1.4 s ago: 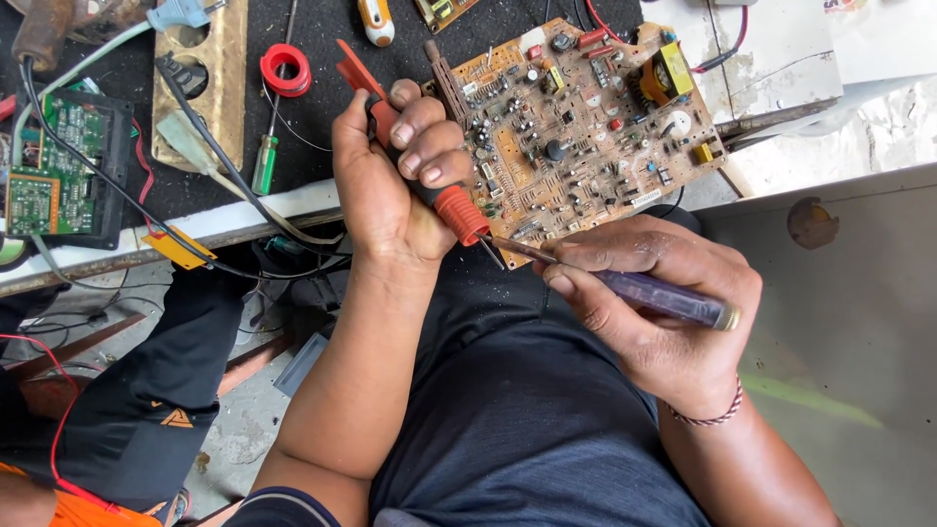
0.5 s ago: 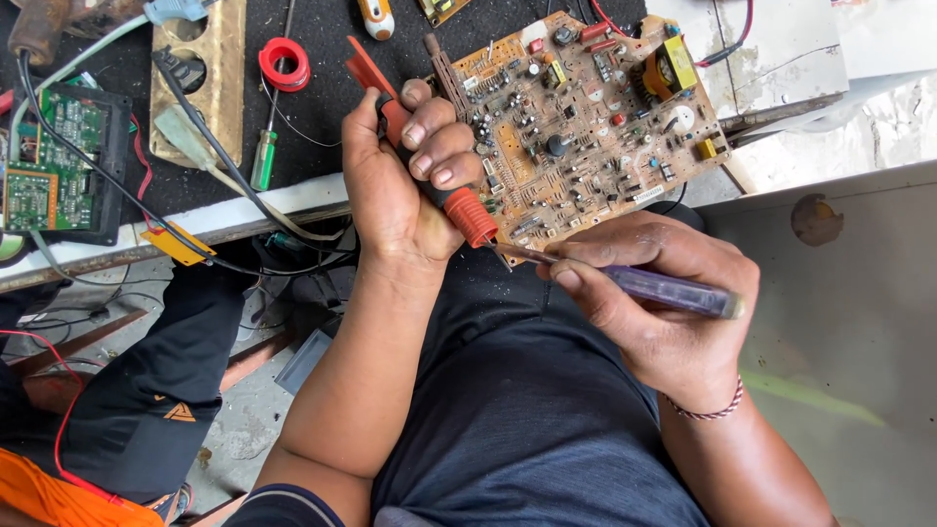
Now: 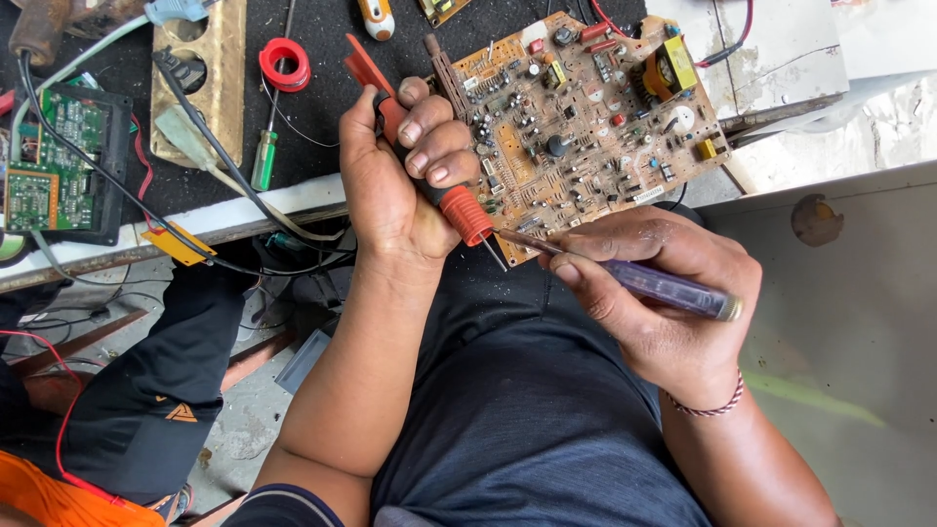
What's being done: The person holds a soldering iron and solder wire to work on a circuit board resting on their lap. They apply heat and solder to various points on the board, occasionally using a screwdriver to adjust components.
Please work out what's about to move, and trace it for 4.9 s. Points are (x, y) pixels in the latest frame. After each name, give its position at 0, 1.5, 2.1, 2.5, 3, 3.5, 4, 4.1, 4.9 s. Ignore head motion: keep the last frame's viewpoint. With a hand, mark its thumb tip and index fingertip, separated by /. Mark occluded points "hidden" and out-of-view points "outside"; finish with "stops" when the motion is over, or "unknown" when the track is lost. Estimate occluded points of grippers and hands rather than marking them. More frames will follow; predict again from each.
red and grey desoldering pump: (419, 154) (318, 89) (268, 133) (285, 89) (282, 106) (271, 118) (339, 121) (364, 122) (493, 184)
purple tester screwdriver: (627, 274) (666, 254) (661, 250) (663, 249) (660, 247) (833, 191) (582, 150) (616, 149) (674, 224)
small dark pump nozzle cap: (556, 145) (556, 145) (556, 145) (556, 145) (556, 145) (556, 145) (550, 148) (558, 142) (565, 198)
left hand: (378, 92)/(405, 102) (313, 93)/(355, 88) (268, 133)/(324, 121) (312, 113)/(331, 95) (314, 121)/(326, 89) (295, 115)/(291, 81) (308, 78)/(319, 77) (333, 79)/(345, 80) (553, 207)/(566, 184)
right hand: (556, 264)/(571, 248) (605, 235)/(616, 231) (601, 232)/(610, 228) (602, 232)/(613, 225) (598, 231)/(610, 227) (795, 140)/(754, 165) (548, 160)/(558, 126) (552, 158)/(571, 132) (595, 201)/(586, 196)

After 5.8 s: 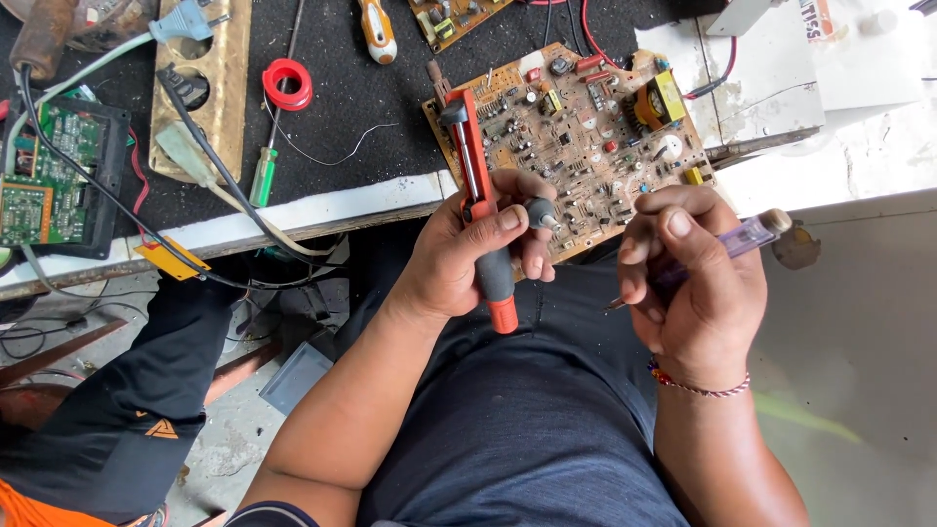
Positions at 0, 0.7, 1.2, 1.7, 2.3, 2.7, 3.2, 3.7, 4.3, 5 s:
red and grey desoldering pump: (482, 217) (506, 219) (527, 234) (403, 177) (398, 177) (397, 179) (392, 176) (381, 172) (387, 175) (402, 152)
purple tester screwdriver: (706, 258) (646, 248) (642, 243) (628, 268) (586, 275) (579, 277) (579, 292) (564, 275) (546, 291) (565, 252)
small dark pump nozzle cap: (540, 214) (569, 228) (578, 239) (539, 246) (509, 247) (512, 248) (510, 256) (512, 255) (514, 261) (516, 250)
left hand: (521, 220)/(550, 194) (573, 255)/(571, 208) (580, 255)/(585, 214) (352, 117)/(392, 131) (344, 116)/(382, 147) (341, 117)/(379, 150) (337, 113)/(380, 150) (340, 121)/(383, 154) (355, 121)/(392, 156) (384, 111)/(418, 129)
right hand: (672, 221)/(645, 208) (579, 238)/(584, 227) (582, 235)/(588, 222) (546, 264)/(559, 247) (520, 259)/(525, 248) (501, 265)/(516, 236) (498, 275)/(515, 242) (508, 261)/(497, 267) (497, 278)/(508, 248) (506, 268)/(507, 214)

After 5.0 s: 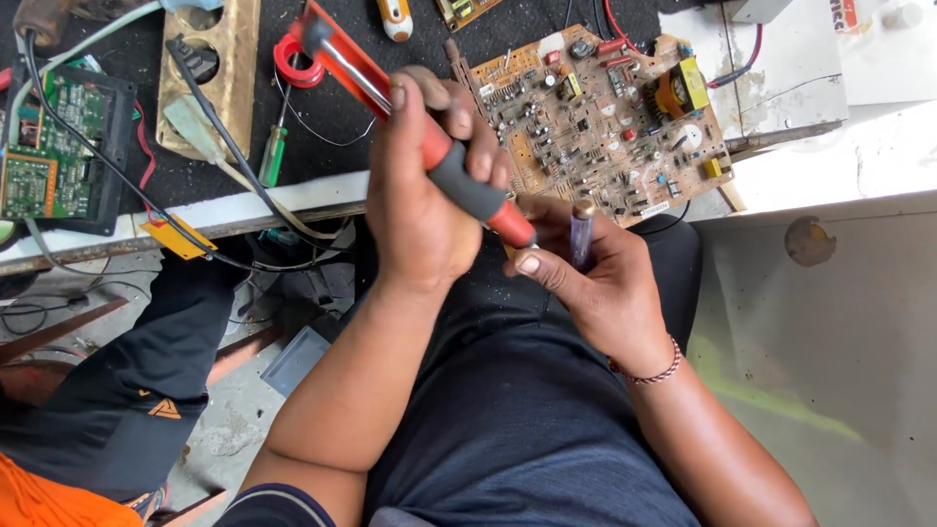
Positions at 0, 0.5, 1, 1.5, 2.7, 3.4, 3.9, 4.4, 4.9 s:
red and grey desoldering pump: (425, 139) (310, 26) (341, 31) (360, 34) stops
purple tester screwdriver: (581, 246) (630, 235) (727, 227) (695, 246) (700, 233) (691, 225) (670, 228) (632, 252) (636, 247)
small dark pump nozzle cap: (531, 243) (470, 204) (416, 169) (369, 139) stops
large brown circuit board: (586, 138) (586, 138) (586, 138) (580, 147) (578, 164) (583, 138) (570, 135) (536, 148) (540, 145)
left hand: (407, 96)/(440, 115) outside/(290, 29) outside (505, 155)/(455, 56) (471, 124)/(421, 50) (489, 124)/(436, 41) (475, 118)/(426, 42) (438, 113)/(403, 34) (436, 109)/(397, 29)
right hand: (521, 261)/(522, 205) (584, 236)/(578, 189) (669, 205)/(678, 167) (670, 220)/(672, 217) (671, 222)/(658, 248) (652, 211)/(655, 236) (628, 210)/(632, 234) (594, 231)/(596, 248) (598, 233)/(600, 247)

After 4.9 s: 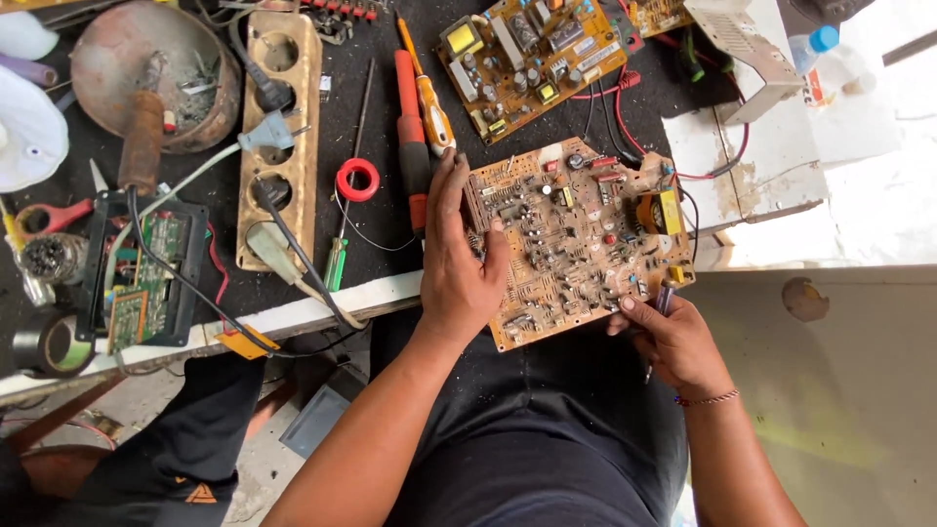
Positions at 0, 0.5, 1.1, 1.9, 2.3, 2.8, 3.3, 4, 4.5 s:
purple tester screwdriver: (660, 315) (681, 327) (617, 363) (597, 343) stops
large brown circuit board: (577, 239) (584, 247) (593, 251) (577, 256) stops
left hand: (492, 221)/(463, 163) (493, 221)/(465, 183) (497, 227)/(474, 186) (498, 229)/(470, 196) (495, 230)/(478, 197) (497, 232)/(468, 200) stops
right hand: (625, 302)/(627, 314) (653, 326)/(637, 316) (602, 369)/(612, 364) (578, 342)/(604, 357) stops

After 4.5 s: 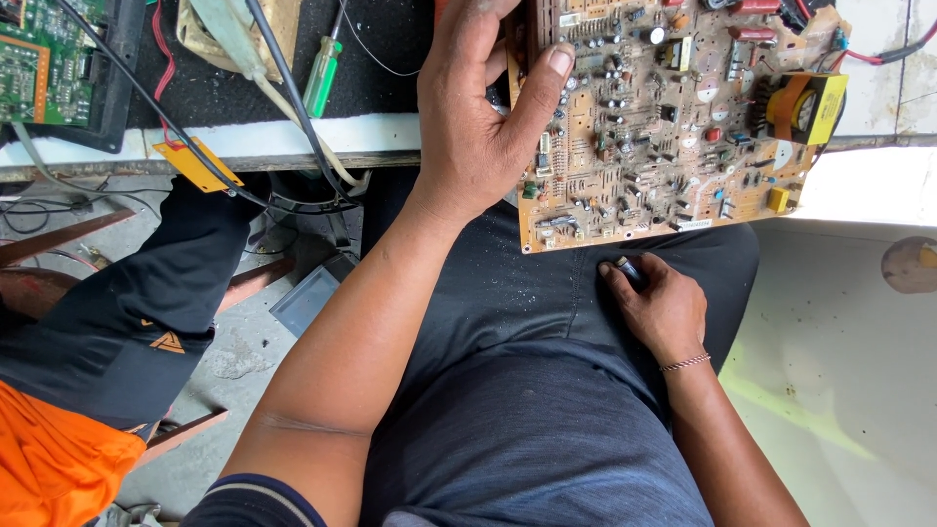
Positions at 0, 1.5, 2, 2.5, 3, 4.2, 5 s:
purple tester screwdriver: (630, 272) (564, 251) (578, 260) (752, 251) (667, 265) (641, 273) (642, 273)
right hand: (606, 267)/(640, 295) (508, 247)/(527, 150) (516, 269)/(535, 167) (874, 205)/(716, 205) (644, 266)/(650, 249) (621, 278)/(630, 254) (624, 277)/(630, 250)

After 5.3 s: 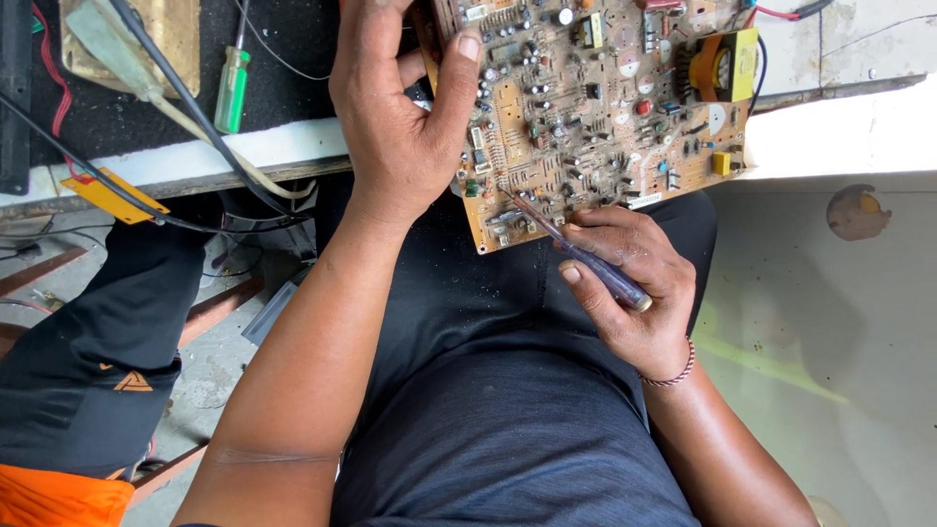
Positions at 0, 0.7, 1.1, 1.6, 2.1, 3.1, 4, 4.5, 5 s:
purple tester screwdriver: (589, 261) (587, 256) (591, 256) (611, 251) (670, 231) outside outside (858, 57) (825, 77)
large brown circuit board: (593, 105) (601, 105) (608, 102) (613, 94) (604, 74) (580, 32) (604, 46) (615, 52) (610, 82)
left hand: (464, 43)/outside (462, 37)/outside (463, 39)/outside (468, 35)/outside (469, 32)/outside (457, 16)/outside (464, 15)/outside (471, 12)/outside (477, 15)/outside
right hand: (566, 264)/(570, 236) (567, 264)/(571, 238) (570, 264)/(574, 236) (595, 263)/(597, 234) (644, 239)/(644, 210) (560, 6)/outside (562, 1)/outside (781, 85)/(825, 60) (768, 103)/(816, 67)

